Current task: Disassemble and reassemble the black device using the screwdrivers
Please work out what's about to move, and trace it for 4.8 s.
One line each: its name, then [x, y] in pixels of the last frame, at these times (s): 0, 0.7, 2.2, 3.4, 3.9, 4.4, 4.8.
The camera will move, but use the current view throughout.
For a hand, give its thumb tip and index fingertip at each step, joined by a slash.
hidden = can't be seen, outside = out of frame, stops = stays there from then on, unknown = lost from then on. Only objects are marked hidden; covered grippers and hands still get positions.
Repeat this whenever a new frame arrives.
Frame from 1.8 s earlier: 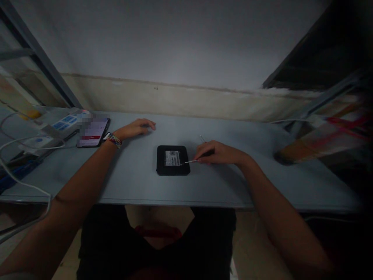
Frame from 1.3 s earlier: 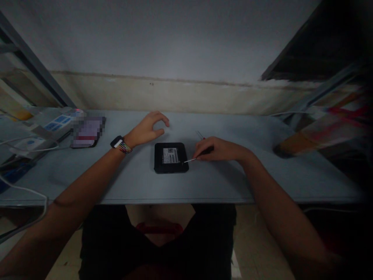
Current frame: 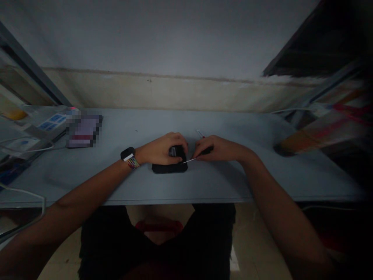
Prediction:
black and yellow screwdriver: [199, 155] [201, 152] [152, 126] [184, 137] stops
tiny screw: [136, 131] [136, 131] [132, 128] [159, 138] stops
left hand: [181, 159]/[187, 155] [176, 151]/[185, 151] [141, 113]/[144, 112] [156, 128]/[156, 128] [164, 139]/[164, 138] [165, 142]/[164, 141] [165, 142]/[164, 140]
right hand: [196, 160]/[193, 162] [197, 156]/[195, 158] [154, 129]/[150, 130] [181, 141]/[182, 141] [183, 143]/[183, 144] stops

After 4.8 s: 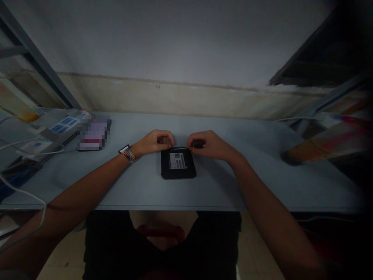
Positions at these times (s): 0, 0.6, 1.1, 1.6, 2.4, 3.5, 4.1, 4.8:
left hand: [173, 148]/[172, 146] [172, 151]/[174, 148] [170, 149]/[174, 148] [168, 144]/[171, 144] [155, 133]/[161, 128] [158, 133]/[164, 126] stops
right hand: [191, 149]/[190, 151] [192, 149]/[190, 151] [194, 148]/[191, 149] [195, 145]/[192, 146] [198, 134]/[194, 134] [195, 137]/[193, 134] stops

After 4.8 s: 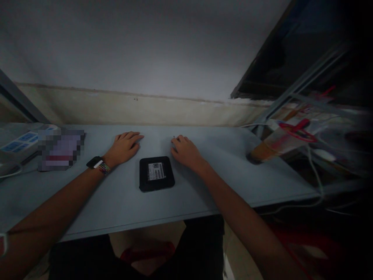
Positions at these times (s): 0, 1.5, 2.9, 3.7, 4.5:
black and yellow screwdriver: hidden [177, 148] [169, 139] [158, 147] [157, 145]
right hand: [174, 147]/[172, 144] [179, 151]/[176, 152] [169, 134]/[173, 127] [156, 151]/[155, 129] [154, 151]/[152, 138]

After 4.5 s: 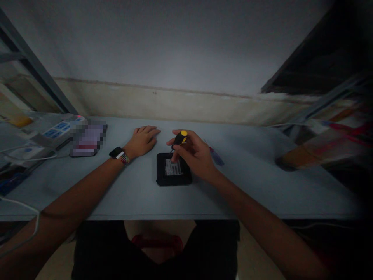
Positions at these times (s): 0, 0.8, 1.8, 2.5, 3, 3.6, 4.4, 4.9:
black and yellow screwdriver: [178, 141] [178, 140] [171, 136] [171, 139] [171, 141] [173, 138] stops
right hand: [174, 146]/[173, 133] [174, 146]/[175, 133] [172, 126]/[173, 124] [175, 130]/[171, 126] [169, 138]/[175, 131] [177, 130]/[172, 123] stops

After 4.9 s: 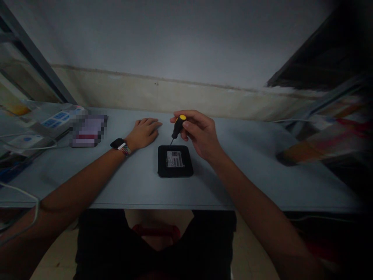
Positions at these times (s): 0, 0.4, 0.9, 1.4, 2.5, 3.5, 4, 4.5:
left hand: [157, 131]/[161, 124] [157, 131]/[161, 124] [157, 131]/[161, 124] [165, 166]/[174, 147] [170, 179]/[177, 147] stops
right hand: [181, 122]/[175, 115] [182, 121]/[177, 114] [179, 125]/[174, 117] [179, 123]/[173, 119] [177, 115]/[170, 117] [166, 125]/[179, 118] [172, 125]/[170, 115] [175, 122]/[173, 112]

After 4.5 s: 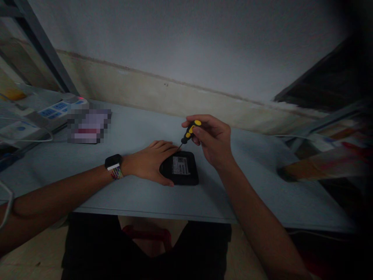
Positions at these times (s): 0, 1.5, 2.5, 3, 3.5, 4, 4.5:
black and yellow screwdriver: [188, 135] [205, 135] [193, 157] [191, 157] [188, 159] [195, 158] [188, 162]
left hand: [173, 186]/[182, 151] [173, 192]/[191, 148] [171, 190]/[185, 156] [171, 190]/[183, 159] [172, 189]/[178, 164] [172, 188]/[182, 160] [172, 190]/[179, 164]
right hand: [190, 129]/[188, 118] [219, 113]/[204, 112] [197, 156]/[184, 144] [192, 162]/[186, 146] [187, 170]/[185, 148] [189, 170]/[193, 146] [187, 170]/[181, 153]

